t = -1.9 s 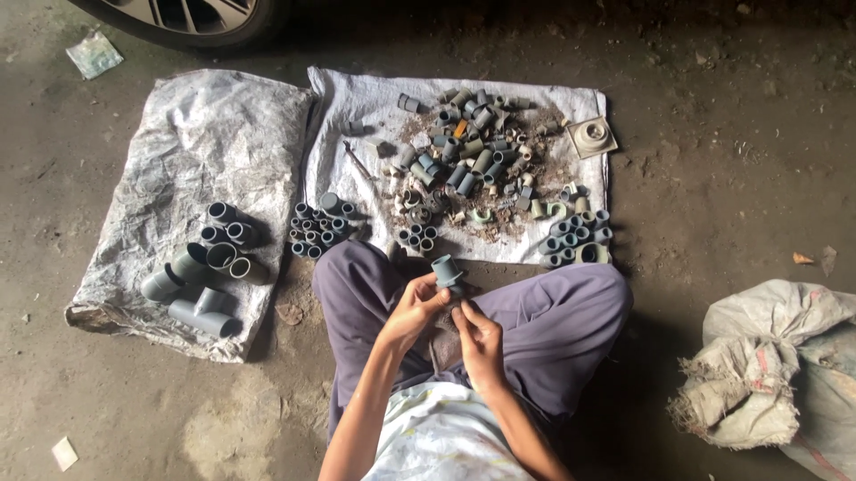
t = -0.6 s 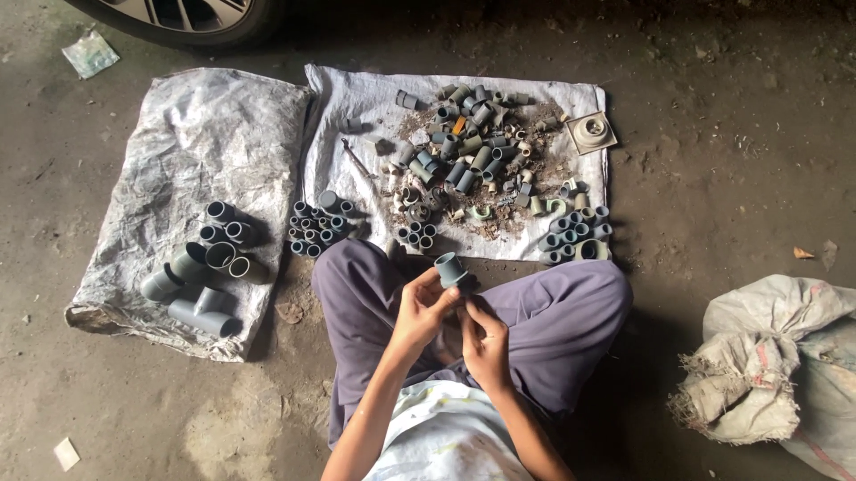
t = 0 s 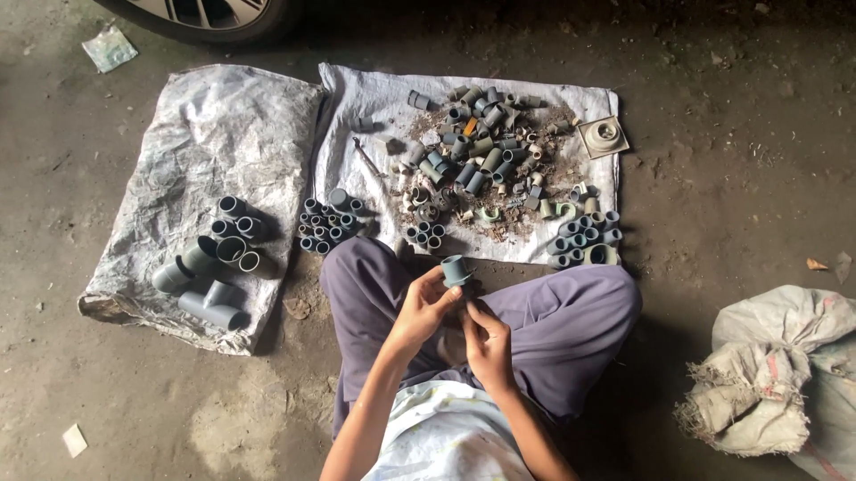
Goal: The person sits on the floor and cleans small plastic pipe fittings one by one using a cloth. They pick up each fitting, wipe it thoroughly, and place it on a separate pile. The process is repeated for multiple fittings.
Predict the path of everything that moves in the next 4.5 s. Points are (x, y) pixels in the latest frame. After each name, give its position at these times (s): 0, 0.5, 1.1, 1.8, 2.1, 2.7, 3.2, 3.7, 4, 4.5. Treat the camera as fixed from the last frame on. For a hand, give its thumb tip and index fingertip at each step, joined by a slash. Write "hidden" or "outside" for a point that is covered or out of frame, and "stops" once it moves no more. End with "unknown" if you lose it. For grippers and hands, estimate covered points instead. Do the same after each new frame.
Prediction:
gray threaded plastic pipe adapter: (456, 273) (432, 260) (456, 275) (450, 271) (460, 275) (463, 268) (468, 272) (476, 281) (475, 280) (470, 274)
brown cleaning cloth: (455, 334) (461, 342) (481, 288) (473, 301) (488, 290) (491, 290) (498, 289) (510, 284) stops
left hand: (465, 288)/(466, 271) (429, 268)/(441, 248) (452, 284)/(460, 256) (446, 285)/(450, 249) (453, 287)/(461, 260) (460, 277)/(465, 257) (449, 280)/(458, 266) (461, 288)/(471, 263) (465, 290)/(478, 268) (452, 277)/(465, 265)
right hand: (462, 313)/(454, 308) (474, 312)/(461, 299) (470, 279)/(472, 267) (459, 284)/(463, 275) (483, 271)/(489, 265) (478, 277)/(482, 269) (485, 277)/(488, 271) (494, 268)/(498, 263) (494, 270)/(499, 269) (491, 275)/(500, 266)

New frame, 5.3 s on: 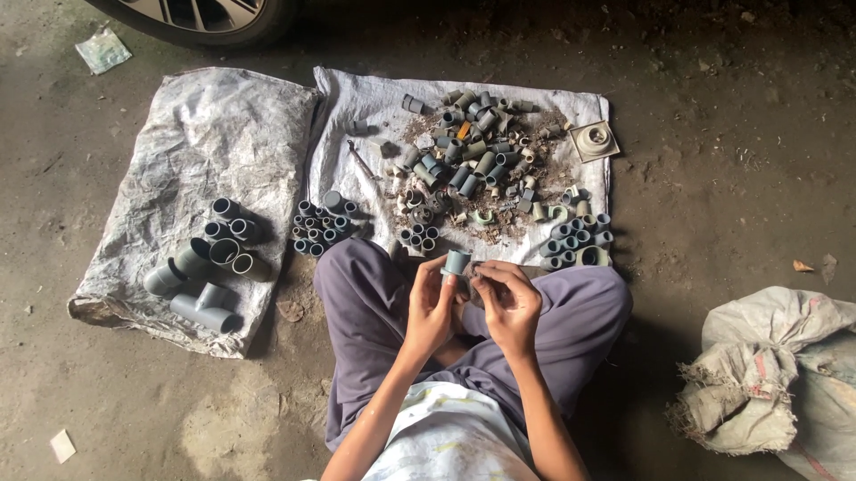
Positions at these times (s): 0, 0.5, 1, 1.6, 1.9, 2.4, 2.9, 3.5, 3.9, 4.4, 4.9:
gray threaded plastic pipe adapter: (456, 266) (459, 273) (453, 276) (452, 269) (458, 278) (458, 296) (453, 302) (447, 293) (424, 278) (411, 267) (421, 267)
brown cleaning cloth: (477, 281) (484, 285) (479, 284) (477, 289) (485, 278) (466, 314) (466, 313) (466, 309) (448, 307) (439, 307) (442, 301)
left hand: (447, 276)/(444, 254) (444, 280)/(454, 263) (454, 289)/(455, 268) (433, 274)/(448, 256) (437, 276)/(459, 257) (442, 287)/(445, 287) (415, 285)/(446, 291) (448, 294)/(441, 270) (428, 284)/(415, 260) (408, 271)/(397, 247) (421, 270)/(412, 252)
right hand: (473, 277)/(477, 273) (474, 276)/(478, 274) (468, 272)/(471, 264) (466, 276)/(469, 273) (488, 265)/(491, 260) (468, 284)/(468, 272) (466, 286)/(470, 276) (467, 294)/(468, 286) (441, 296)/(437, 296) (433, 289)/(444, 276) (430, 290)/(436, 279)

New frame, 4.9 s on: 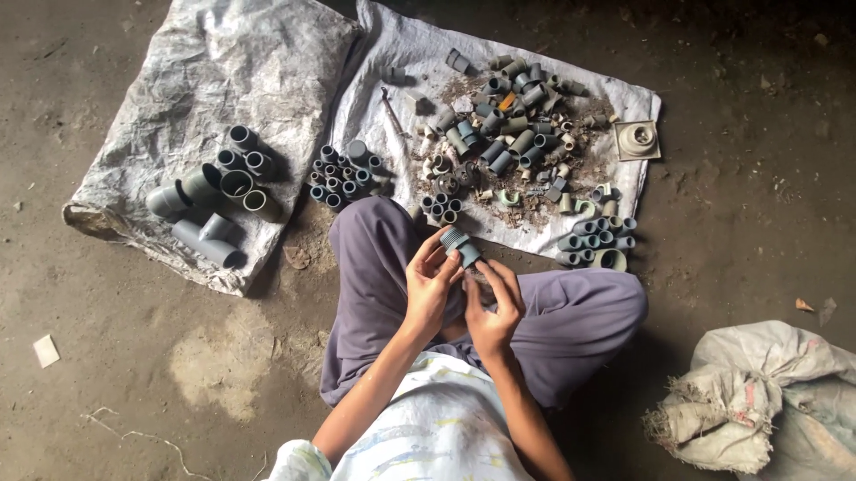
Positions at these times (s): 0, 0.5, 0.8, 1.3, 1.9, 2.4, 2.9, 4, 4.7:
gray threaded plastic pipe adapter: (460, 247) (461, 249) (456, 246) (464, 243) (459, 242) (456, 246) (453, 255) (436, 245) (448, 244)
brown cleaning cloth: (479, 287) (479, 287) (467, 287) (477, 281) (483, 288) (490, 287) (489, 282) (502, 291) (486, 301)
left hand: (458, 249)/(450, 228) (461, 251)/(451, 229) (456, 250)/(445, 226) (464, 254)/(457, 221) (459, 252)/(449, 223) (467, 261)/(450, 231) (465, 266)/(447, 248) (446, 258)/(427, 234) (441, 257)/(432, 234)
right hand: (467, 273)/(477, 264) (475, 273)/(480, 266) (466, 277)/(469, 264) (468, 279)/(474, 266) (474, 283)/(483, 283) (473, 284)/(488, 270) (476, 276)/(486, 264) (489, 278)/(484, 284) (492, 274)/(501, 267)

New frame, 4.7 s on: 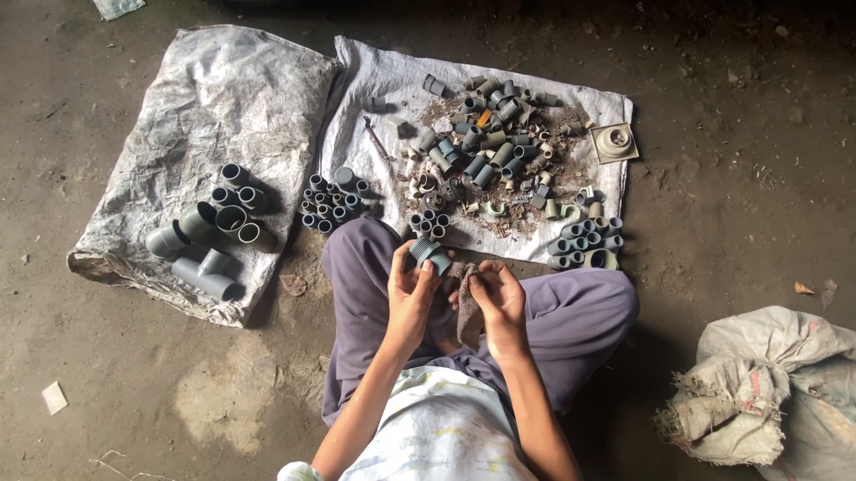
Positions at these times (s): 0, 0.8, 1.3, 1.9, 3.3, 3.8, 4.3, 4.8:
gray threaded plastic pipe adapter: (429, 255) (427, 258) (411, 250) (416, 246) (422, 249) (443, 259) stops
brown cleaning cloth: (467, 305) (469, 303) (451, 309) (447, 312) (449, 292) (466, 288) (459, 302) (455, 298)
left hand: (423, 268)/(414, 247) (451, 282)/(449, 272) (437, 273)/(430, 272) (442, 268)/(425, 271) (417, 256)/(409, 227) (440, 266)/(431, 239) (442, 272)/(426, 247) (438, 268)/(423, 243)
right hand: (470, 278)/(478, 271) (467, 291)/(469, 286) (474, 295)/(461, 284) (447, 294)/(441, 299) (463, 285)/(458, 287) (469, 272)/(476, 271) (451, 276)/(463, 265) (462, 276)/(472, 269)

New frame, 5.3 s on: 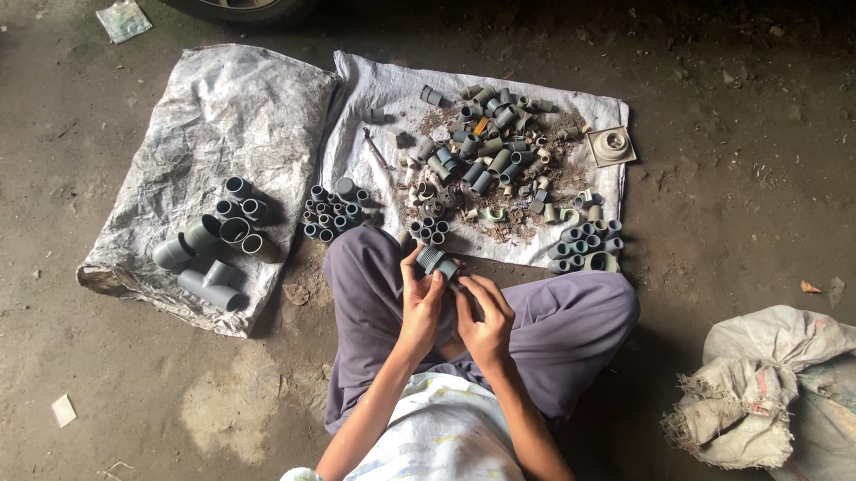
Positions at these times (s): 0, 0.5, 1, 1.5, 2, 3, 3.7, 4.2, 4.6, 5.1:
gray threaded plastic pipe adapter: (437, 263) (436, 264) (444, 268) (441, 271) (447, 270) (466, 271) (449, 271) (406, 270) (361, 280) (339, 270)
brown cleaning cloth: (456, 305) (457, 300) (464, 303) (461, 302) (465, 304) (464, 330) (448, 325) (418, 328) (397, 365) (372, 368)
left hand: (435, 276)/(421, 251) (438, 274)/(422, 248) (444, 275)/(432, 250) (438, 280)/(427, 261) (452, 276)/(437, 251) (468, 292)/(456, 249) (461, 285)/(455, 262) (405, 290)/(411, 266) (341, 290)/(377, 259) (327, 278)/(346, 259)
right hand: (459, 288)/(459, 278) (447, 292)/(450, 280) (464, 286)/(462, 281) (454, 289)/(458, 285) (460, 287)/(460, 285) (471, 299)/(467, 296) (449, 297)/(444, 298) (415, 296)/(418, 318) (380, 314)/(379, 322) (351, 341)/(335, 334)

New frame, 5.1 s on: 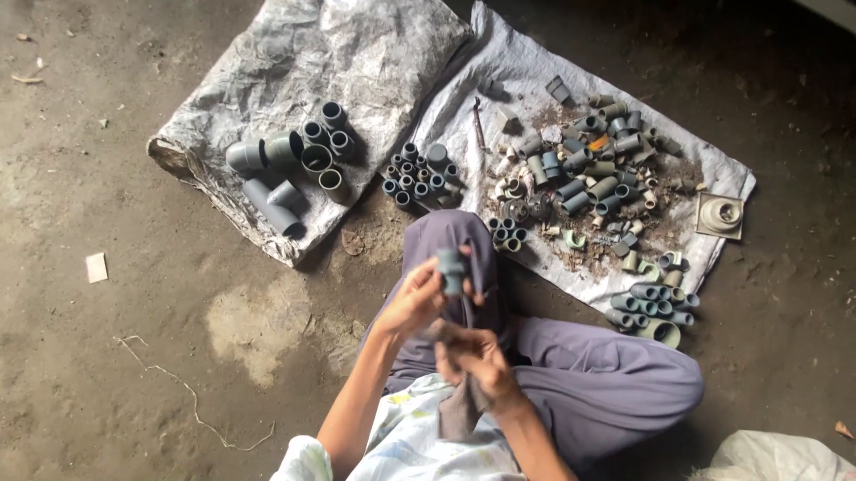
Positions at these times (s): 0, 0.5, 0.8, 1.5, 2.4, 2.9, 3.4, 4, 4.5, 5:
gray threaded plastic pipe adapter: (452, 273) (463, 290) (459, 292) (428, 317) (416, 213) (436, 201) (430, 211) stops
brown cleaning cloth: (457, 390) (503, 319) (501, 318) (461, 337) (534, 337) (531, 360) (533, 373) (560, 379) (648, 365) (652, 349)
left hand: (439, 278)/(461, 262) (460, 301)/(472, 272) (460, 306)/(470, 278) (425, 324)/(436, 303) (419, 216)/(418, 201) (431, 213)/(426, 199) (433, 222)/(421, 211) (432, 225)/(424, 216) (460, 165)/(465, 156) (589, 211)/(598, 190)
right hand: (444, 353)/(427, 338) (489, 295)/(489, 277) (484, 305)/(481, 293) (444, 331)/(444, 325) (546, 308)/(543, 312) (545, 331)/(540, 332) (547, 345)/(542, 346) (578, 352)/(571, 345) (676, 341)/(673, 337) (673, 328)/(669, 324)

